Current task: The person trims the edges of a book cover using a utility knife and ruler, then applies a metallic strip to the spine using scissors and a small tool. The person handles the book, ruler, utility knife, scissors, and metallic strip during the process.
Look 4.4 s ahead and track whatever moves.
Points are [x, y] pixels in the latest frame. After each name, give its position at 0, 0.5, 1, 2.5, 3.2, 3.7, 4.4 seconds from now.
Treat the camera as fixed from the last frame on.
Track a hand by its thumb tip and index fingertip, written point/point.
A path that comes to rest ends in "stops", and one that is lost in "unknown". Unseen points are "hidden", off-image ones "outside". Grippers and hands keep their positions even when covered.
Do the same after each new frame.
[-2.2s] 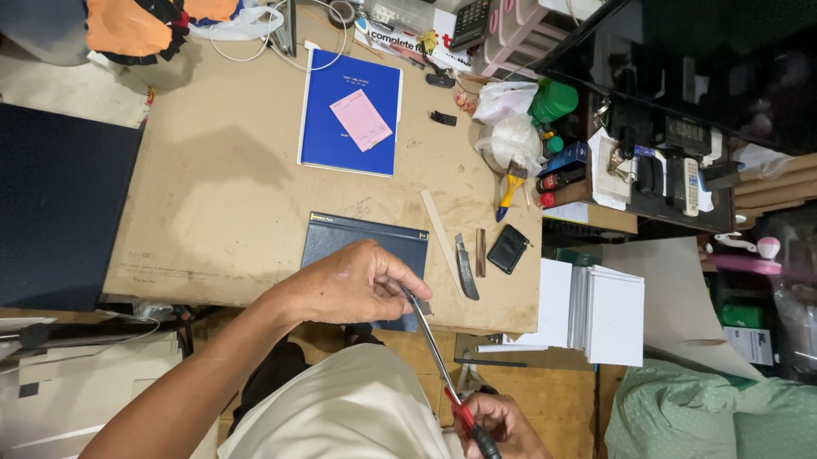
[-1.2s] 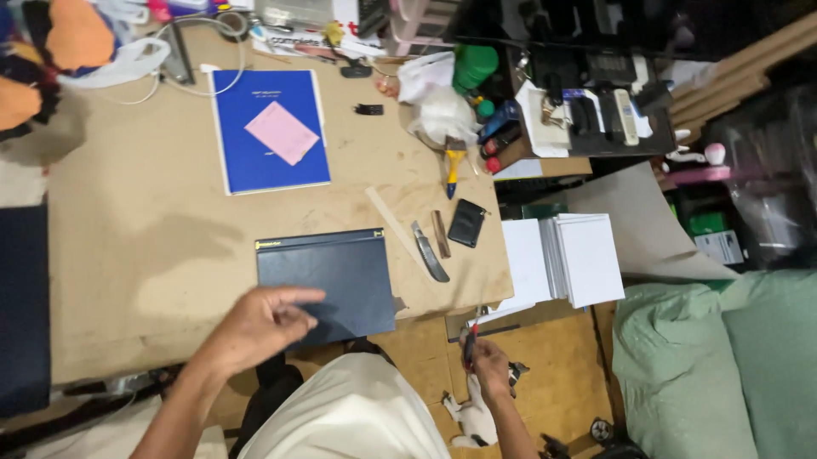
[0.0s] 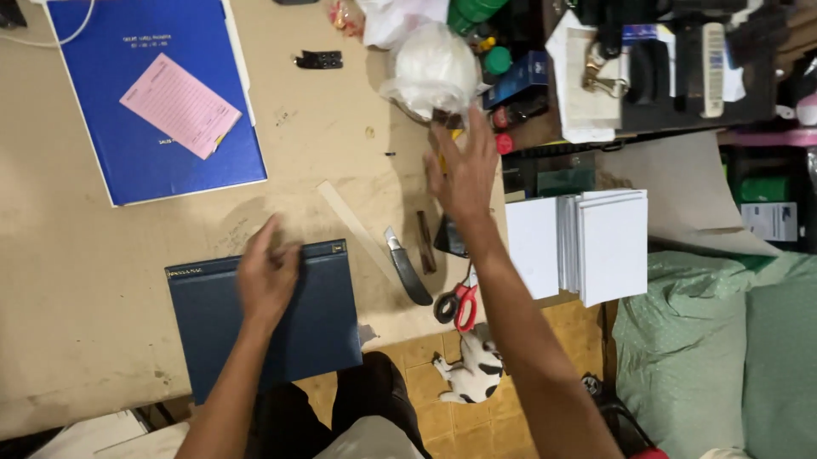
utility knife: [407, 269] [407, 269] [407, 269] [407, 269] [401, 225] [376, 230] [376, 230]
left hand: [291, 247]/[273, 214] [244, 283]/[219, 258] [245, 283]/[220, 256] [333, 327]/[309, 264] [356, 249]/[370, 219] [384, 266]/[377, 260] [371, 215]/[368, 231]
right hand: [428, 148]/[436, 125] [405, 114]/[421, 107] [432, 128]/[420, 104] [340, 321]/[331, 280] [392, 253]/[397, 235] [387, 252]/[400, 227] [374, 236]/[376, 218]

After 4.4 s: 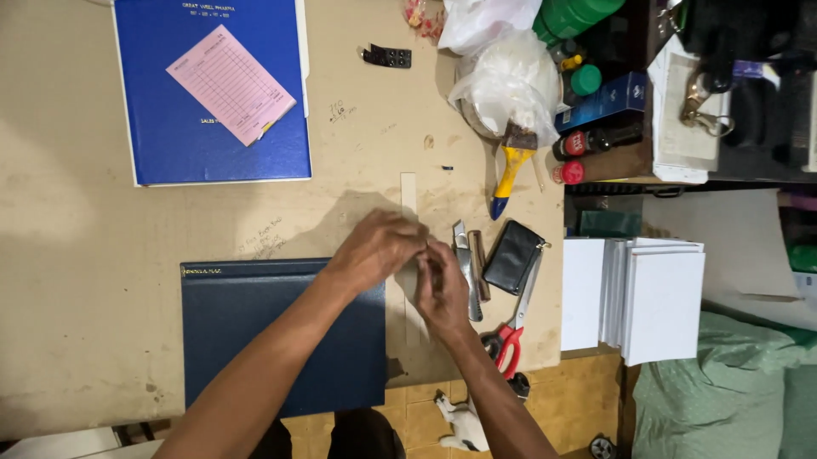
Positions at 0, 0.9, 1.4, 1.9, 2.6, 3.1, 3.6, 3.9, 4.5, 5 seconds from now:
left hand: [425, 240]/[418, 257] [401, 259]/[404, 257] [411, 263]/[409, 254] [403, 270]/[408, 254] [402, 267]/[410, 253] [408, 268]/[411, 244] [402, 275]/[408, 266] stops
right hand: [419, 262]/[424, 243] [440, 276]/[430, 264] [429, 270]/[411, 257] [426, 277]/[408, 264] [437, 268]/[417, 251] [429, 266]/[413, 246] [427, 259]/[412, 241] [430, 250]/[413, 233] stops

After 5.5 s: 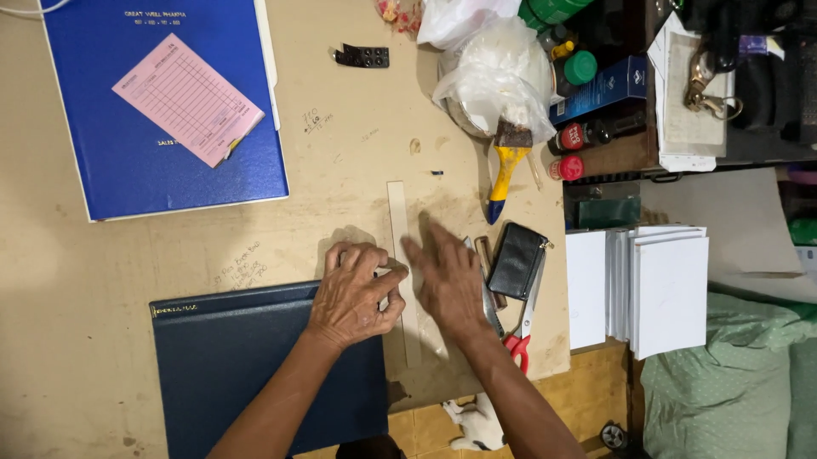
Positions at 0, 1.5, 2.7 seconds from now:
long beige strip: [405, 273] [405, 274] [393, 258]
left hand: [391, 288]/[399, 280] [386, 293]/[403, 279] [374, 261]/[394, 251]
right hand: [423, 260]/[404, 240] [420, 259]/[399, 239] [393, 300]/[419, 263]

